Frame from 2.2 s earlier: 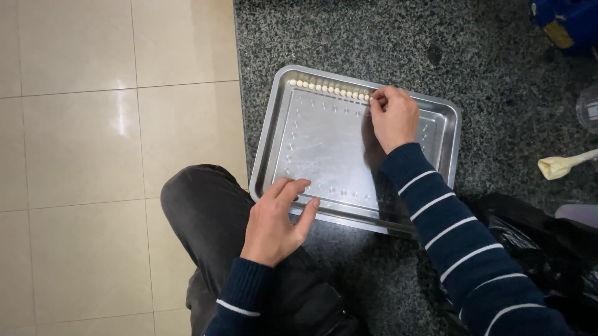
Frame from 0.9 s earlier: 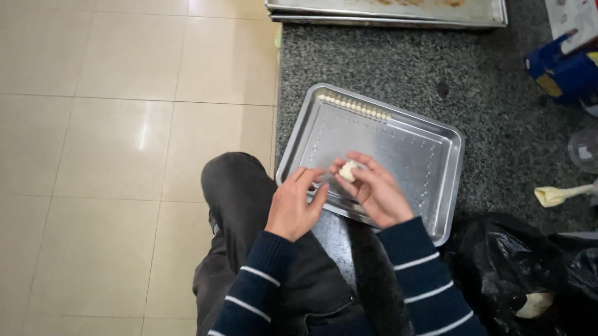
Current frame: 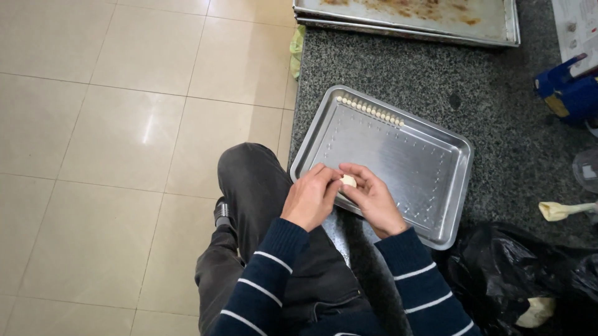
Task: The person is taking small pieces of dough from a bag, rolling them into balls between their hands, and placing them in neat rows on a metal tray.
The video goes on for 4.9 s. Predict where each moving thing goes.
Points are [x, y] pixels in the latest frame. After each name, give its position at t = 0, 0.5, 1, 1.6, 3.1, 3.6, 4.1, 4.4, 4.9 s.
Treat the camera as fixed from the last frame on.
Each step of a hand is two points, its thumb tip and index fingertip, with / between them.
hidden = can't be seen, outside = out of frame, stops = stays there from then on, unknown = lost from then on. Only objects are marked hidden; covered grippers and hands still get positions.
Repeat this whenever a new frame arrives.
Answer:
lump of pale dough: [349, 181] [350, 181] [356, 193] [350, 197] stops
small dough ball: hidden hidden [317, 159] [337, 181] [340, 176] stops
left hand: [340, 183]/[338, 183] [340, 185]/[340, 184] [312, 159]/[315, 156] [333, 177]/[341, 173] [336, 177]/[341, 175] [338, 180]/[334, 173] [337, 177]/[338, 176] stops
right hand: [343, 189]/[343, 165] [346, 186]/[344, 166] [357, 195]/[345, 183] [341, 177]/[337, 174] [342, 178]/[341, 174] stops

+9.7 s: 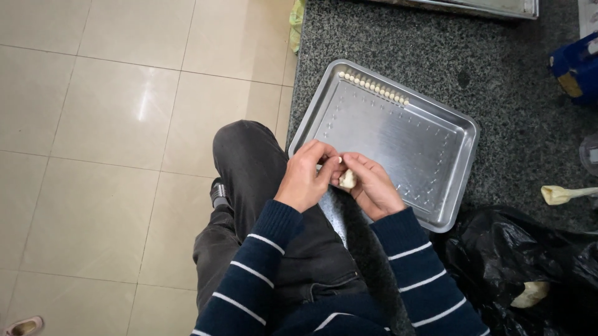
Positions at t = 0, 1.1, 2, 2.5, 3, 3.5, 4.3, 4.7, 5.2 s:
lump of pale dough: [348, 179] [348, 180] [348, 179] [348, 177] [347, 178] [347, 179] [362, 172] [435, 127] [421, 120]
small dough ball: [340, 160] [340, 160] [339, 159] [340, 158] [339, 160] [339, 160] [353, 152] [420, 115] [408, 108]
left hand: [336, 158]/[336, 159] [336, 160]/[335, 159] [336, 160]/[334, 159] [337, 160]/[336, 158] [336, 161]/[334, 159] [335, 161]/[335, 160] [333, 155]/[338, 144] [337, 160]/[340, 150] [344, 160]/[343, 153]
right hand: [344, 159]/[337, 160] [343, 160]/[338, 160] [344, 157]/[338, 157] [343, 156]/[337, 156] [343, 158]/[337, 158] [343, 158]/[337, 159] [354, 154]/[351, 148] [420, 120]/[425, 112] [412, 110]/[410, 109]

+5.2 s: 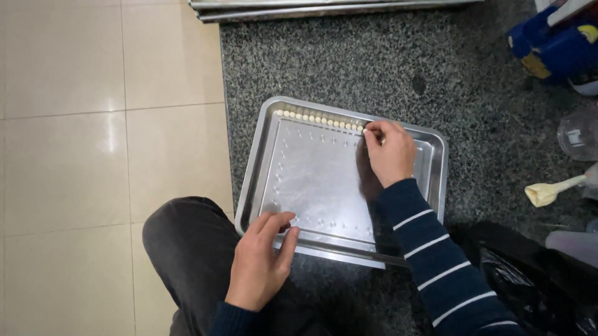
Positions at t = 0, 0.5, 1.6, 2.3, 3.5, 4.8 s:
lump of pale dough: [382, 141] hidden [316, 198] [292, 236] [304, 243] [317, 241]
left hand: [297, 231]/[295, 218] [298, 232]/[296, 220] [288, 235]/[284, 218] [283, 244]/[284, 240] [288, 252]/[294, 243] [291, 254]/[292, 244]
right hand: [370, 132]/[368, 130] [369, 131]/[370, 133] [320, 204]/[314, 180] [299, 223]/[290, 215] [302, 240]/[302, 213] [301, 227]/[294, 215]

